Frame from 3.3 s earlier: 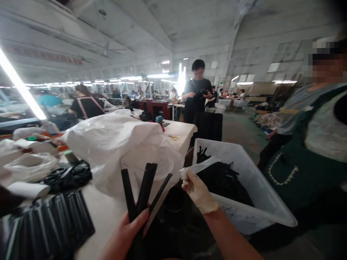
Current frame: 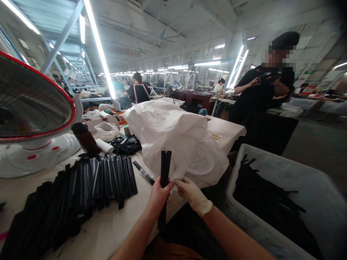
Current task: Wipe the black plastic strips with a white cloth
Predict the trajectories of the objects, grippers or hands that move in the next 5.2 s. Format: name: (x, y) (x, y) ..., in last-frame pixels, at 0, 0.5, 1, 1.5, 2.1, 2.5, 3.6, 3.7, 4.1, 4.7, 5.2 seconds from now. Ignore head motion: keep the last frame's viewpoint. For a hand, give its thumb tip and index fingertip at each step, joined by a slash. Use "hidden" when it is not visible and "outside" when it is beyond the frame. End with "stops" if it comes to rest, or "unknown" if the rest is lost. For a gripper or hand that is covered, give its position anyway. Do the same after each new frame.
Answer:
bunch of black plastic strips: (164, 181) (163, 187) (156, 193) (161, 187) (160, 188) (152, 195) (139, 209) (137, 210) (145, 208) (135, 214) (143, 209)
small translucent white cloth: (177, 179) (178, 184) (177, 185) (176, 187) (175, 190) (172, 188) (176, 187) (176, 187) (177, 190) (169, 191) (173, 195)
left hand: (174, 181)/(169, 180) (172, 188)/(168, 191) (165, 191)/(162, 195) (171, 185)/(166, 185) (171, 190)/(165, 188) (161, 193)/(157, 195) (146, 215)/(145, 214) (148, 214)/(146, 213) (153, 207)/(152, 207) (146, 215)/(143, 222) (154, 211)/(150, 214)

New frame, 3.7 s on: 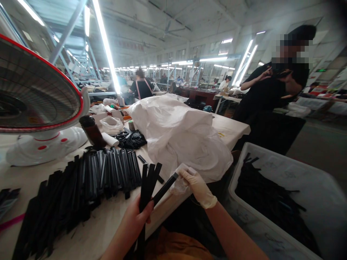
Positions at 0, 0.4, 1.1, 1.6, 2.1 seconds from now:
small translucent white cloth: (182, 178) (183, 181) (175, 182) (179, 186) (176, 187)
left hand: (156, 201)/(154, 201) (161, 195)/(159, 196) (154, 202)/(151, 209) (161, 199)/(157, 202) (160, 200)/(156, 205)
right hand: (181, 169)/(181, 178) (168, 184)/(168, 187) (177, 170)/(173, 176) (172, 174)/(171, 179) (169, 180)/(166, 188)

